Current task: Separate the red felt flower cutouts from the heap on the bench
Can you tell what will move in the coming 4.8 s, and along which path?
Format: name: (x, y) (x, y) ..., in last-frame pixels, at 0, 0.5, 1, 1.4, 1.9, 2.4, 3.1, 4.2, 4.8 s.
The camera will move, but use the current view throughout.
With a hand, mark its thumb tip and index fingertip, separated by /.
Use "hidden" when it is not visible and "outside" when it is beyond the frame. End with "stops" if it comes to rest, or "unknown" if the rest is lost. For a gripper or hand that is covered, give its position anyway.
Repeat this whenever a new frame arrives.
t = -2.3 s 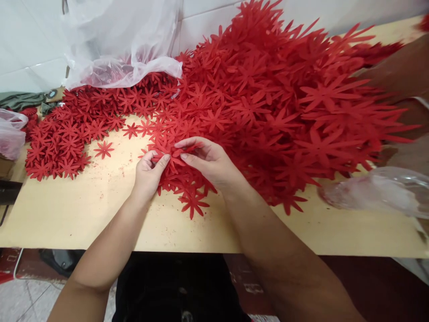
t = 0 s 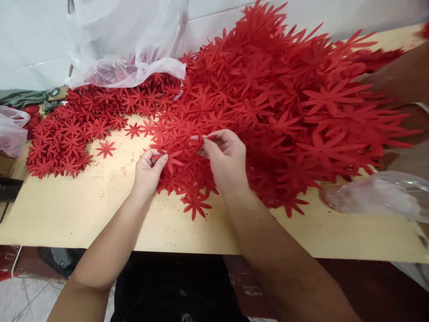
small stack of red felt flowers: (168, 157) (172, 160) (174, 158) (177, 157) (181, 157) (168, 157) (175, 157) (166, 162) (178, 159)
left hand: (173, 154)/(165, 157) (177, 156)/(169, 160) (171, 159)/(174, 157) (179, 162)/(180, 161) (178, 160)/(182, 159) (171, 155)/(169, 155) (175, 155)/(167, 159) (165, 160)/(164, 159) (186, 162)/(181, 159)
right hand: (199, 140)/(206, 142) (189, 146)/(202, 146) (181, 151)/(188, 153) (181, 150)/(190, 151) (189, 144)/(197, 146) (199, 139)/(197, 130) (192, 141)/(194, 141) (190, 138)/(198, 147) (185, 145)/(186, 155)

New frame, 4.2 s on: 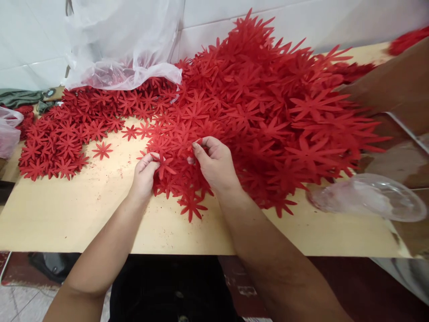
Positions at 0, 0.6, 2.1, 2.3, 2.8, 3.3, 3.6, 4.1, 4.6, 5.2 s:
small stack of red felt flowers: (164, 165) (176, 161) (165, 166) (169, 158) (170, 161) (171, 160) (173, 161) (162, 156) (170, 163) (167, 161)
left hand: (162, 162)/(161, 161) (183, 165)/(178, 161) (171, 156)/(164, 165) (174, 160)/(171, 153) (174, 158)/(163, 156) (173, 158)/(166, 153) (175, 161)/(169, 151) (165, 157)/(162, 148) (175, 162)/(174, 160) (171, 156)/(164, 163)
right hand: (187, 141)/(195, 150) (182, 148)/(183, 158) (167, 164)/(169, 164) (167, 164)/(172, 153) (169, 161)/(176, 159) (173, 160)/(179, 158) (186, 148)/(188, 149) (179, 153)/(185, 153) (173, 160)/(180, 161) (177, 155)/(183, 159)

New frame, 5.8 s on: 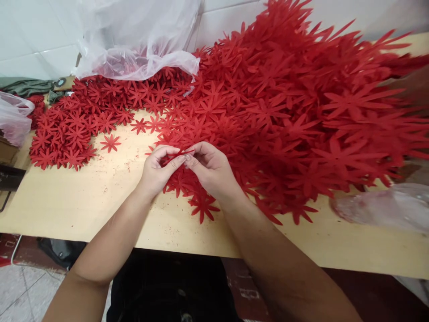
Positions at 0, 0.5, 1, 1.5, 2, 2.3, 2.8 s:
red felt flower cutout: hidden hidden hidden (194, 148) (215, 138) (209, 138) (229, 131)
left hand: (186, 157)/(181, 154) (184, 155)/(179, 156) (185, 154)/(177, 168) (192, 158)/(183, 167) (188, 157)/(181, 156) (182, 157)/(179, 149) (198, 176)/(174, 141)
right hand: (183, 156)/(189, 158) (178, 160)/(181, 150) (177, 162)/(181, 157) (191, 146)/(197, 151) (212, 137)/(223, 136) (204, 137)/(211, 140) (226, 130)/(220, 133)

